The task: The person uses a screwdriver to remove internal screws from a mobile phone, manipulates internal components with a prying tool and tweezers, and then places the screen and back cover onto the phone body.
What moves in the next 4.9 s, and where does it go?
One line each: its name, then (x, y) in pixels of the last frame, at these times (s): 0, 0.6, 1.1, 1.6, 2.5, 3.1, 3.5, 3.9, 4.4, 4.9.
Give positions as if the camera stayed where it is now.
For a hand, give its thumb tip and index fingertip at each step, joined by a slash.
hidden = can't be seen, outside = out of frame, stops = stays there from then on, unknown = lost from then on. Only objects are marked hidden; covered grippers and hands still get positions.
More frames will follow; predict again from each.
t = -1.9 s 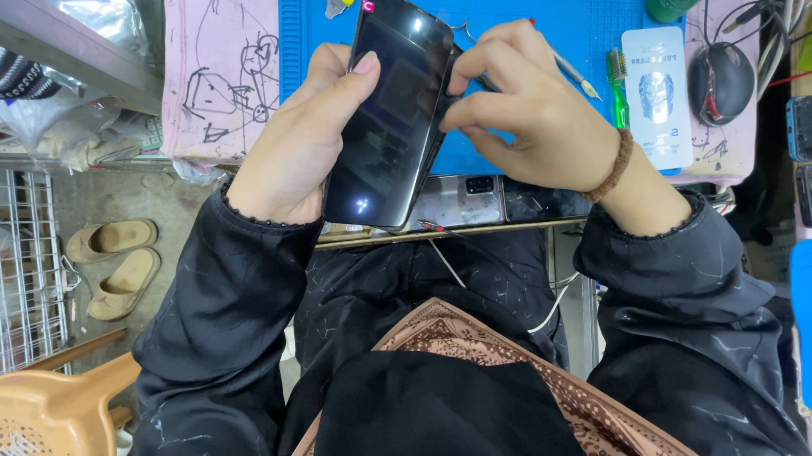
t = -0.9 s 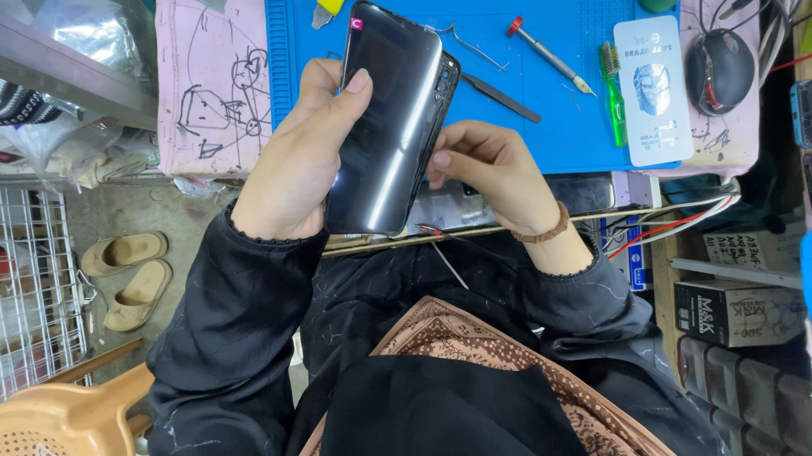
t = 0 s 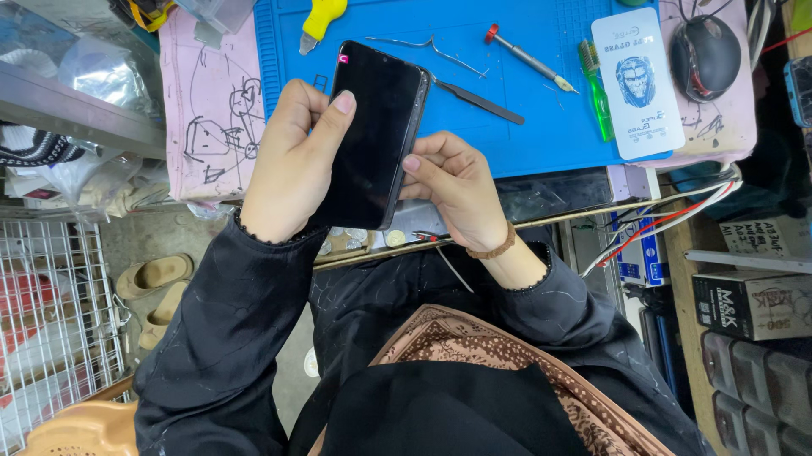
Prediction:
smartphone with black screen and pink sticker: (370, 136) (375, 140) (374, 142) (376, 143) (369, 132) (380, 132) (389, 193) (406, 161) (403, 137) (399, 132)
black phone back cover: (409, 142) (412, 141) (411, 143) (411, 146) (407, 130) (416, 120) (406, 152) (397, 181) (398, 149) (387, 140)
left hand: (346, 101)/(331, 124) (348, 104)/(335, 131) (347, 104)/(333, 131) (360, 111)/(329, 132) (350, 109)/(319, 112) (349, 112)/(357, 87) (356, 127)/(382, 122) (309, 124)/(375, 89) (401, 145)/(379, 84) (406, 148)/(369, 82)
right hand: (413, 162)/(411, 153) (416, 160)/(411, 149) (413, 162)/(409, 153) (405, 173)/(409, 154) (416, 177)/(403, 146) (426, 179)/(420, 139) (438, 200)/(416, 178) (448, 157)/(422, 140) (435, 168)/(413, 124) (431, 173)/(403, 130)

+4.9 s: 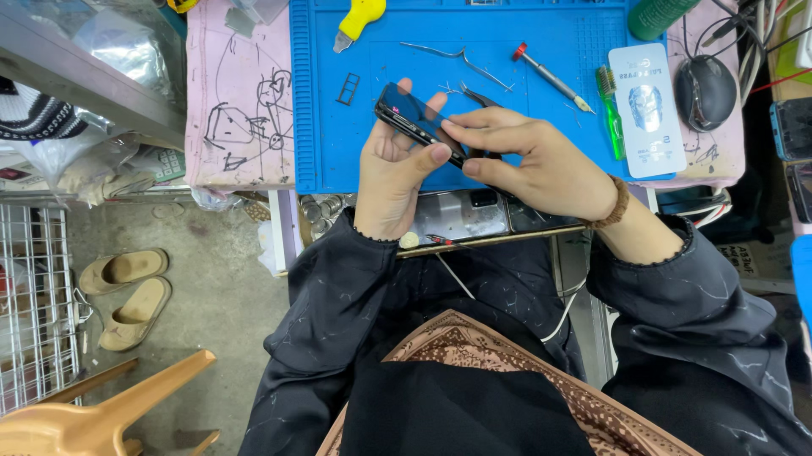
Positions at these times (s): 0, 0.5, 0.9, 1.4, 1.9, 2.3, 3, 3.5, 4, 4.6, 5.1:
smartphone with black screen and pink sticker: (438, 134) (439, 135) (438, 133) (437, 134) (430, 134) (439, 117) (428, 150) (432, 202) (455, 210) (464, 203) (444, 182)
black phone back cover: (425, 142) (426, 144) (428, 143) (428, 144) (425, 150) (430, 145) (439, 137) (431, 221) (449, 232) (458, 216) (454, 152)
left hand: (444, 151)/(406, 86) (449, 156)/(412, 83) (449, 153)/(405, 83) (447, 148)/(395, 83) (416, 134)/(382, 90) (410, 132)/(416, 109) (396, 165)/(387, 117) (384, 200)/(378, 172) (391, 241)/(390, 202) (403, 233)/(403, 189) (363, 208)/(401, 120)
right hand: (469, 175)/(446, 133) (474, 175)/(450, 134) (463, 172)/(442, 129) (463, 183)/(454, 113) (485, 178)/(464, 128) (480, 170)/(460, 136) (485, 201)/(498, 162) (503, 218)/(496, 199) (524, 222)/(517, 202) (539, 213)/(519, 193) (508, 199)/(497, 180)

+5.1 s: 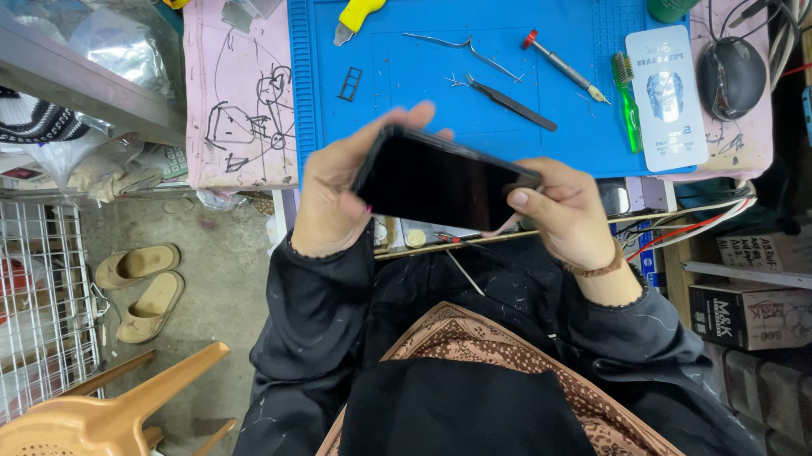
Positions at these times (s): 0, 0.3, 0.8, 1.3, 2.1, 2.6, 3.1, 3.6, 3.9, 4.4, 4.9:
smartphone with black screen and pink sticker: (444, 180) (425, 154) (428, 119) (443, 120) (440, 116) (449, 115) (450, 107) (450, 105) (450, 104) (446, 115) (452, 107)
black phone back cover: (454, 148) (440, 140) (419, 127) (438, 126) stops
left hand: (357, 213)/(396, 116) (416, 185)/(412, 92) (429, 127)/(410, 71) (437, 115)/(427, 73) (436, 117)/(433, 74) (437, 112)/(440, 84) (435, 112)/(437, 89) (420, 110)/(430, 85) (420, 109)/(429, 85) (422, 108)/(426, 80) (420, 109)/(432, 90)
right hand: (512, 195)/(501, 174) (491, 167)/(468, 140) (458, 165)/(436, 107) (454, 128)/(435, 99) (448, 146)/(435, 100) (456, 132)/(439, 82) (454, 121)/(437, 77) (455, 116)/(440, 90) (454, 113)/(444, 89) (451, 122)/(438, 99) (458, 115)/(445, 83)

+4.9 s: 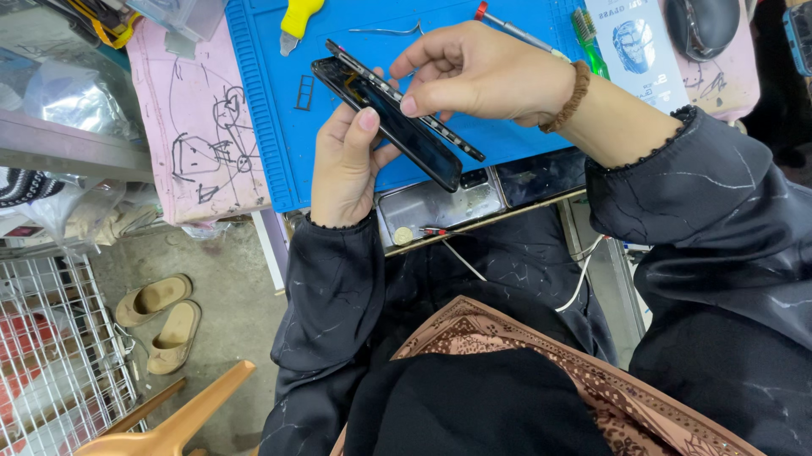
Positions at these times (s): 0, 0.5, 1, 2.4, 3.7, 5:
smartphone with black screen and pink sticker: (405, 100) (405, 103) (397, 91) (399, 91) (424, 104) (408, 122)
black phone back cover: (390, 124) (390, 128) (397, 127) (400, 131) (409, 133) (398, 132)
left hand: (370, 109)/(384, 86) (365, 108)/(388, 100) (382, 111)/(394, 90) (381, 110)/(400, 101) (384, 109)/(409, 106) (387, 114)/(394, 82)
right hand: (410, 108)/(394, 76) (409, 117)/(399, 82) (406, 102)/(402, 70) (410, 98)/(409, 75) (426, 105)/(417, 102) (411, 133)/(407, 110)

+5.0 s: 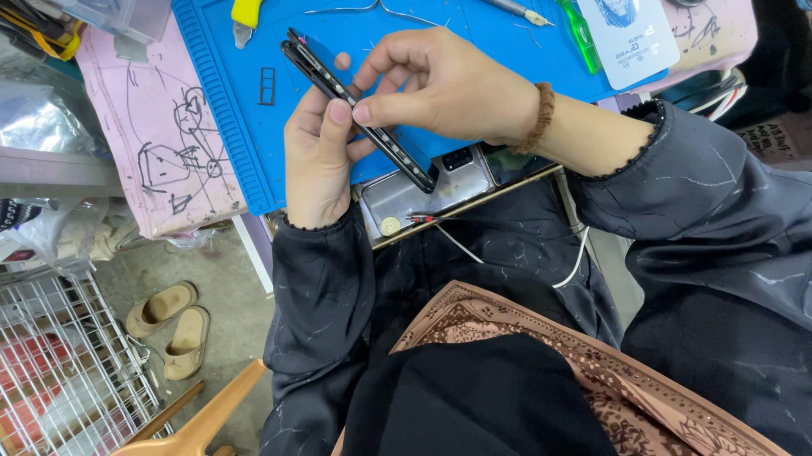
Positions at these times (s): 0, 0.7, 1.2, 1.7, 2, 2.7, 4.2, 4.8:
smartphone with black screen and pink sticker: (362, 108) (364, 111) (363, 116) (357, 113) (366, 105) (359, 88) (349, 106) (339, 97)
black phone back cover: (357, 119) (358, 122) (356, 123) (350, 121) (357, 120) (352, 120) (341, 117) (334, 115)
left hand: (337, 102)/(346, 64) (343, 101)/(349, 62) (344, 108)/(349, 60) (335, 92)/(341, 57) (337, 96)/(350, 61) (331, 101)/(351, 64) (323, 97)/(343, 72) (306, 94)/(336, 96)
right hand: (365, 120)/(361, 94) (370, 127)/(359, 94) (375, 139)/(361, 94) (366, 138)/(353, 89) (374, 118)/(360, 84) (369, 115)/(360, 52) (363, 140)/(359, 77) (351, 129)/(368, 75)

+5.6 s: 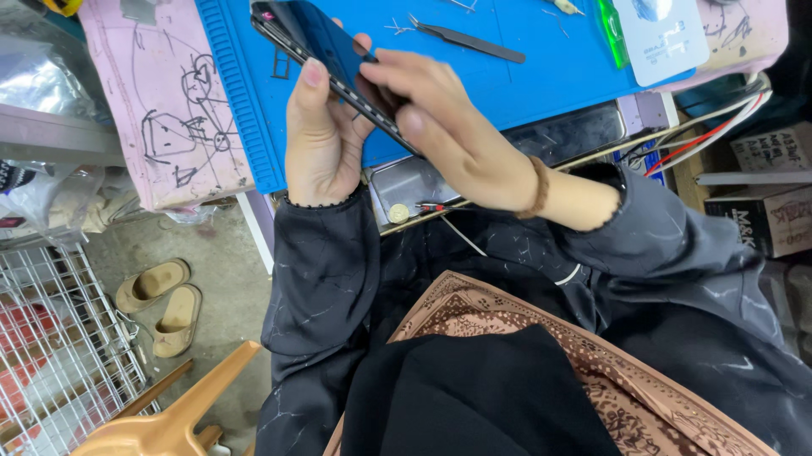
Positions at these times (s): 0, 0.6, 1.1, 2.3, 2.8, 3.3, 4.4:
smartphone with black screen and pink sticker: (343, 73) (349, 79) (358, 79) (437, 28) (453, 8) outside (474, 104)
black phone back cover: (335, 94) (346, 98) (355, 102) (435, 58) (448, 59) (450, 51) (466, 62)
left hand: (305, 66)/(338, 33) (319, 71)/(345, 33) (342, 80)/(344, 37) (325, 68)/(297, 17) (348, 87)/(332, 55) (338, 89)/(328, 72) (398, 129)/(391, 100)
right hand: (403, 135)/(382, 76) (407, 152)/(396, 94) (404, 148)/(403, 96) (498, 63)/(491, 37) (526, 43)/(517, 24) (514, 28)/(515, 13) outside/(492, 0)

